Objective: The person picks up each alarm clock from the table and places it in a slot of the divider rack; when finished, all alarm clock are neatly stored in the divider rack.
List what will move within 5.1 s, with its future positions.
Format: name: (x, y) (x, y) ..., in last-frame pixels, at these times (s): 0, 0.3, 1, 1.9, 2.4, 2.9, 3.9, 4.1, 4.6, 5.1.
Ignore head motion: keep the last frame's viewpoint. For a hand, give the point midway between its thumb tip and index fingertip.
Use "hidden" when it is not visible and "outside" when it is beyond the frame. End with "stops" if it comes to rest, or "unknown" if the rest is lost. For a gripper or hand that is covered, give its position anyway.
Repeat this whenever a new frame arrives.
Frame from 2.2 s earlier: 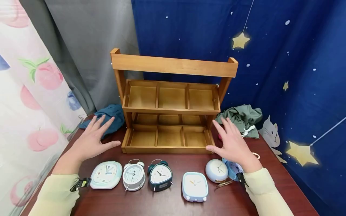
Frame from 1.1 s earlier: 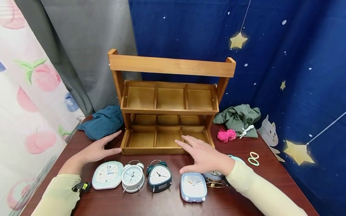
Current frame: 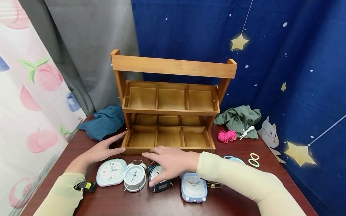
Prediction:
white twin-bell alarm clock: (135, 177) (135, 177) (134, 177) (140, 143) (140, 136) (142, 136) stops
right hand: (142, 169) (133, 174) (131, 180) (135, 145) (137, 137) (139, 138) (145, 138) (148, 147) (154, 174) (153, 179)

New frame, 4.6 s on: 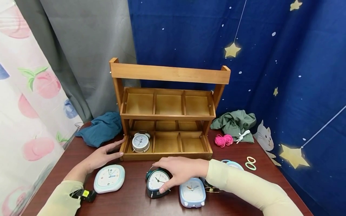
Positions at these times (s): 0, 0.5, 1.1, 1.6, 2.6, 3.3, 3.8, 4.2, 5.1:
dark green triangular alarm clock: (158, 182) (159, 183) (159, 174) (165, 147) (167, 142) stops
right hand: (153, 178) (151, 184) (153, 175) (159, 149) (162, 142) (162, 139) (176, 159) (181, 180) (183, 195)

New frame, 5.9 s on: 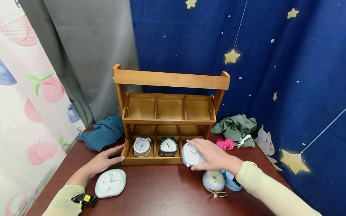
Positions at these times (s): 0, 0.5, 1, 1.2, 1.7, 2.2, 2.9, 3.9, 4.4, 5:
periwinkle square alarm clock: (193, 154) (192, 142) (191, 144) (191, 144) (191, 144) (189, 149) stops
round lavender alarm clock with gold stand: (214, 181) (214, 181) (214, 181) (214, 181) (214, 181) (214, 181) (213, 180) (207, 180) (193, 158) (165, 126)
right hand: (186, 155) (187, 143) (186, 145) (186, 146) (186, 144) (196, 155) (206, 176) (199, 180) (184, 160) (157, 127)

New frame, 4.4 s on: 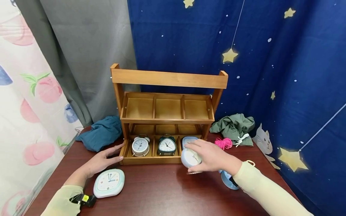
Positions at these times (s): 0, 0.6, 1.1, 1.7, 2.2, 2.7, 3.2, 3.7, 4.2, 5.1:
round lavender alarm clock with gold stand: (191, 157) (164, 125) (149, 106) (140, 105) stops
blue twin-bell alarm clock: (230, 179) (230, 179) (230, 179) (230, 179) (230, 179) (230, 179) (230, 179) (230, 179) (233, 179) (217, 155)
right hand: (183, 160) (156, 127) (140, 107) (131, 104) (131, 104) (132, 104) (167, 128) (216, 166) (227, 179) (209, 153)

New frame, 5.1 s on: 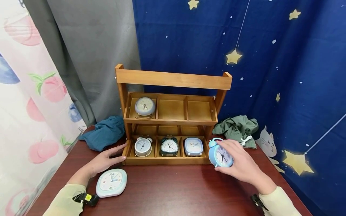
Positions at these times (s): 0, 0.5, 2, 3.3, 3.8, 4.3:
blue twin-bell alarm clock: (221, 156) (195, 125) (169, 109) stops
mint and white rounded alarm clock: (111, 183) (111, 183) (111, 183) (111, 183) (111, 183) (119, 186)
right hand: (212, 155) (189, 125) (161, 108) (117, 185) (109, 191) (118, 192)

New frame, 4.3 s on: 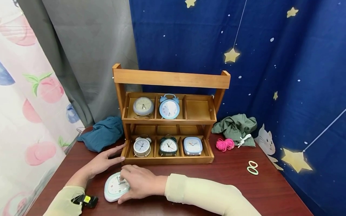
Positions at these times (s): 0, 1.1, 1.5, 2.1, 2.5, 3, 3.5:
mint and white rounded alarm clock: (118, 187) (157, 154) (179, 130) (198, 108) stops
right hand: (117, 193) (153, 158) (176, 133) (194, 110) (194, 108) (192, 110) (192, 111)

